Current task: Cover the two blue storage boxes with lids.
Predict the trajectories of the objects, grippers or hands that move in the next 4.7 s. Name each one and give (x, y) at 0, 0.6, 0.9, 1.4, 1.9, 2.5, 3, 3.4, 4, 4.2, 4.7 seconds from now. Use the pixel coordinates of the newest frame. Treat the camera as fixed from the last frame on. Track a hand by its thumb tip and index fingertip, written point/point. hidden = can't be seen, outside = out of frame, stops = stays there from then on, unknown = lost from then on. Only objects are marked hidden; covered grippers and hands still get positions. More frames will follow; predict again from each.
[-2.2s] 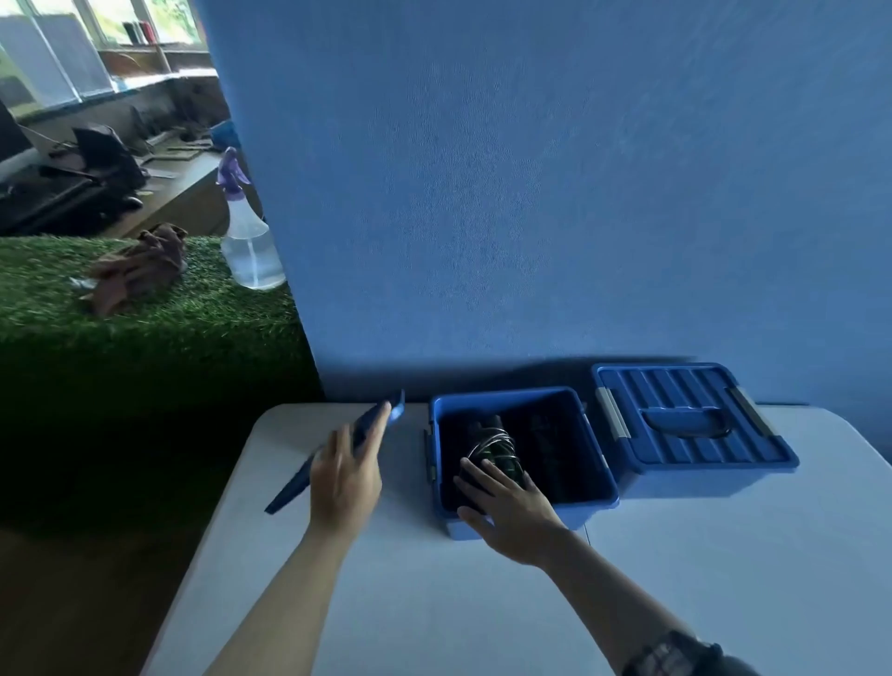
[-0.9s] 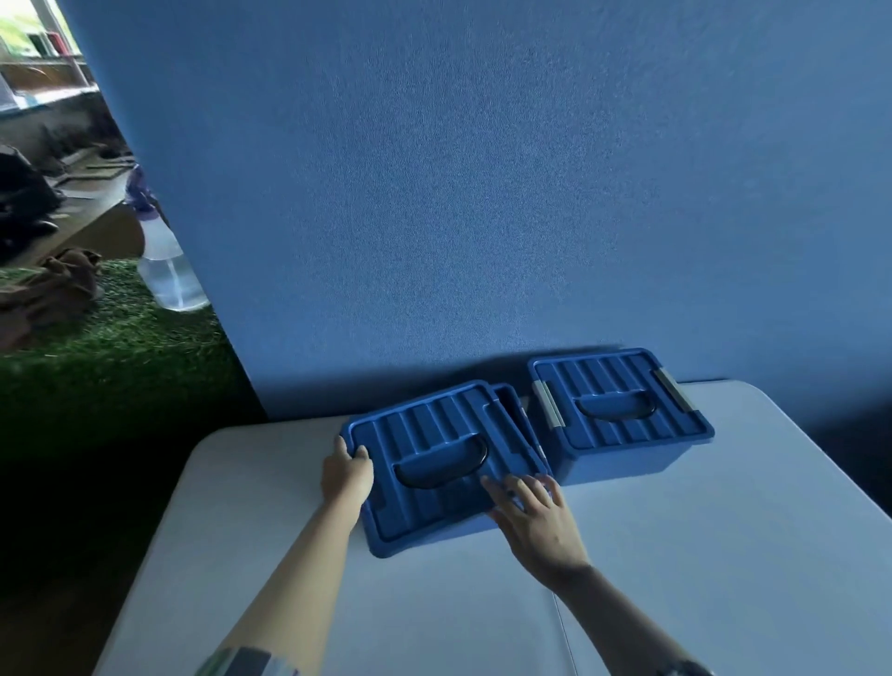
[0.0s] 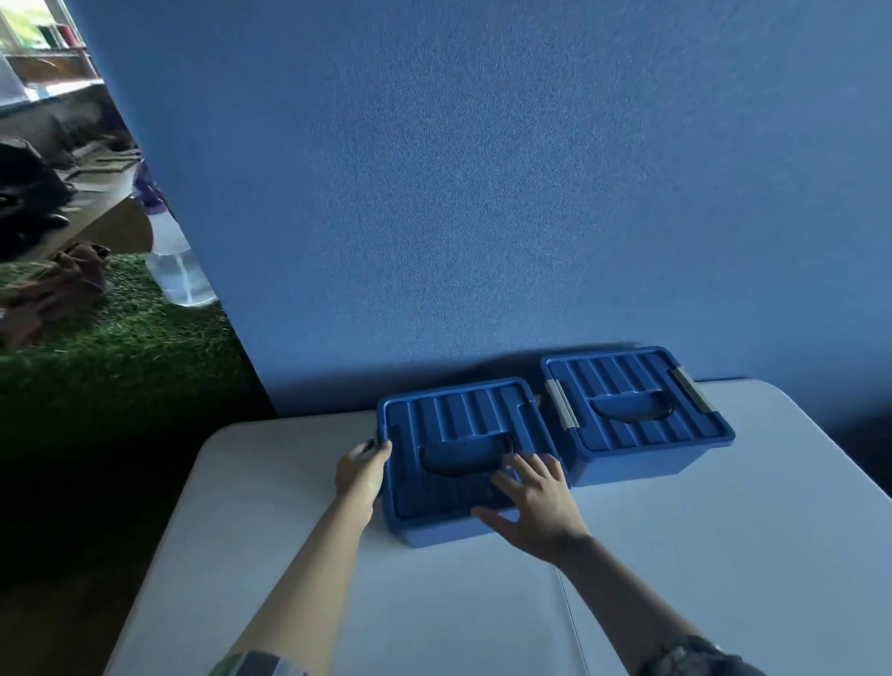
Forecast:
left hand: (387, 444)/(388, 451) (390, 458)/(385, 451) (378, 463)/(384, 471) (378, 456)/(370, 445) (379, 444)/(379, 441) (380, 462)/(375, 457) (362, 456)/(368, 462) (362, 447)/(377, 458) (369, 460)/(372, 455) (372, 461)/(372, 456) (363, 454)/(369, 454)
right hand: (476, 510)/(491, 487) (465, 509)/(459, 459) (462, 508)/(457, 461) (461, 510)/(455, 460) (457, 513)/(454, 459) (450, 526)/(449, 479) (458, 521)/(448, 467) (455, 522)/(449, 470) (449, 528)/(447, 473) (448, 526)/(446, 471) (414, 512)/(433, 464)

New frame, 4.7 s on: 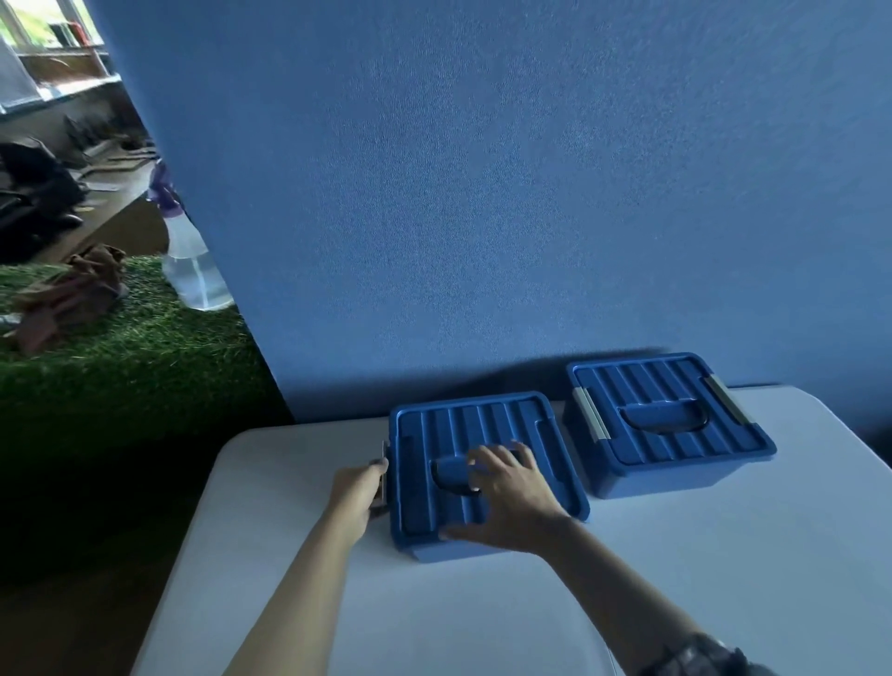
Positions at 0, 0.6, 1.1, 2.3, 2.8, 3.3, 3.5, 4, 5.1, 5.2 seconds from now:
left hand: (385, 464)/(391, 465) (391, 466)/(392, 462) (397, 455)/(396, 455) (515, 528)/(483, 478) (517, 530)/(484, 480) (546, 503)/(517, 445) (548, 510)/(522, 444) (527, 478)/(509, 440) (383, 463)/(387, 465) (387, 455)/(391, 465)
right hand: (443, 530)/(459, 477) (381, 514)/(395, 436) (378, 511)/(405, 429) (567, 474)/(563, 465) (570, 469)/(568, 457) (547, 473)/(554, 470) (551, 461)/(559, 473) (559, 468)/(556, 456) (391, 468)/(396, 429) (383, 484)/(397, 429)

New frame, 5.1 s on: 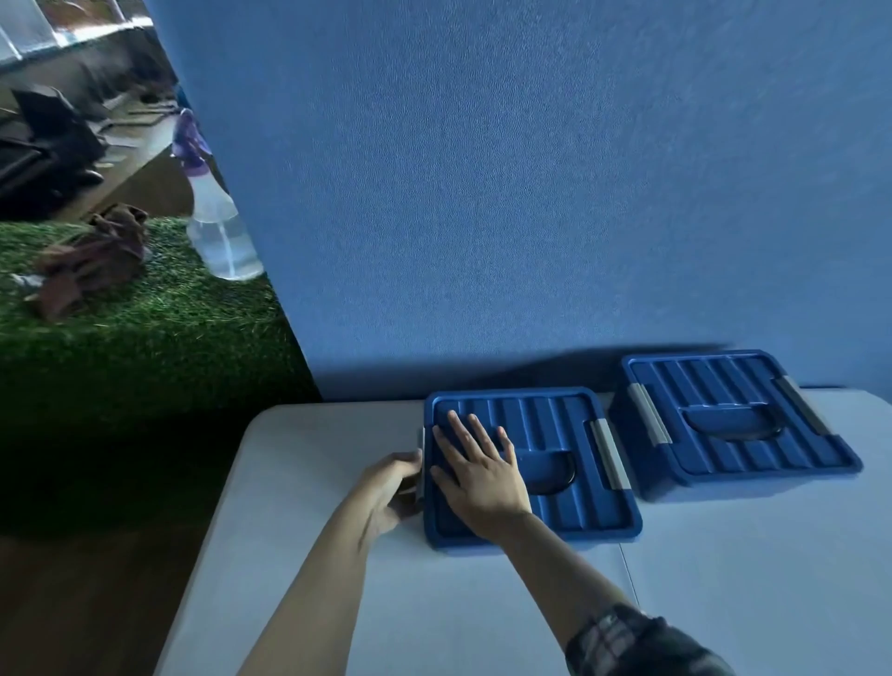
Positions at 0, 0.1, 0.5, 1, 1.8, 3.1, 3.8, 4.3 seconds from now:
blue ribbed lid with handle: (525, 464) (527, 465) (530, 467) (529, 469) (530, 469) (529, 470) (529, 470) (558, 424)
blue storage box with grey latches: (524, 479) (525, 481) (529, 482) (529, 484) (528, 484) (527, 485) (528, 484) (557, 447)
left hand: (423, 457)/(428, 460) (428, 449)/(431, 459) (423, 466)/(436, 464) (426, 467)/(432, 464) (435, 464)/(435, 467) (436, 470)/(421, 466) (536, 540)/(463, 454) (554, 471)/(491, 407)
right hand: (435, 466)/(438, 422) (426, 483)/(439, 421) (422, 514)/(443, 428) (423, 515)/(440, 430) (433, 491)/(435, 442) (425, 502)/(447, 429) (537, 544)/(543, 478) (583, 487)/(576, 426)

